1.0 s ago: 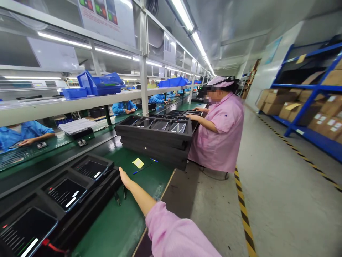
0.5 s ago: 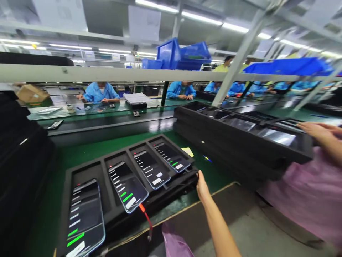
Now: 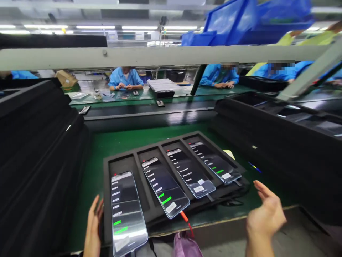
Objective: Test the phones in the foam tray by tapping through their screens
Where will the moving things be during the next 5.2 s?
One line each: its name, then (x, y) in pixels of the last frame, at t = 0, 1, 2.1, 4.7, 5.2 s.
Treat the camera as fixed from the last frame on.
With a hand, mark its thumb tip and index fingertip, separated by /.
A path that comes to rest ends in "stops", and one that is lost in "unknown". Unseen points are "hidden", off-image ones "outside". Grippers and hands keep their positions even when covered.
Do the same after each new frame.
left hand: (89, 217)/(95, 199) (91, 229)/(113, 207) (101, 236)/(121, 225) unknown
right hand: (271, 196)/(250, 182) (174, 184)/(162, 183) (173, 192)/(164, 194) (220, 156)/(212, 163) (249, 169)/(231, 174)

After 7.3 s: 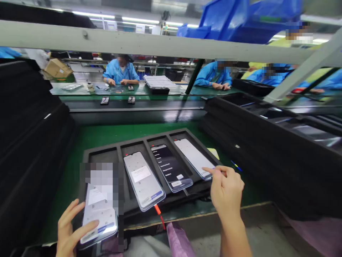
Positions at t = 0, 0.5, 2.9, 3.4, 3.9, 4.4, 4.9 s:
right hand: (213, 172)/(199, 169) (158, 175)/(149, 176) unknown

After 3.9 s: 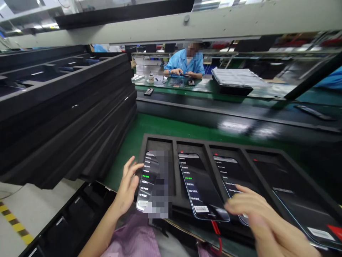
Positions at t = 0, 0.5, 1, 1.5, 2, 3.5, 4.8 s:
smartphone: (200, 186) (200, 186) (200, 186) (200, 186) (200, 186) (200, 180) (201, 170)
smartphone: (238, 182) (238, 182) (238, 182) (238, 182) (238, 182) (238, 182) (252, 190)
red and black test cables: (217, 233) (217, 233) (217, 233) (217, 233) (217, 233) (217, 253) outside
left hand: (137, 175)/(142, 166) (146, 167)/(139, 150) (140, 164)/(135, 152) (140, 170)/(135, 156) (146, 206)/(139, 173) (193, 207)/(198, 187) (241, 211)/(257, 196)
right hand: (234, 207)/(222, 207) (209, 183)/(199, 176) (289, 186)/(257, 179) (311, 195)/(281, 186) (173, 253)/(165, 233) (221, 239)/(207, 215) outside/(269, 234)

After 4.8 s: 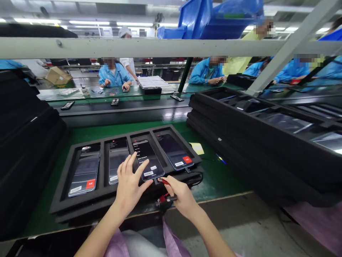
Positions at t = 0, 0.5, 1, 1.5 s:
smartphone: (174, 151) (174, 151) (174, 150) (169, 142)
red and black test cables: (167, 196) (185, 204) (203, 182) (208, 191)
left hand: (145, 176)/(146, 161) (147, 167)/(148, 155) (177, 166)/(177, 150) (177, 160)/(184, 149)
right hand: (166, 185)/(156, 181) (181, 198)/(170, 193) (199, 172)/(189, 170) (199, 178)/(189, 182)

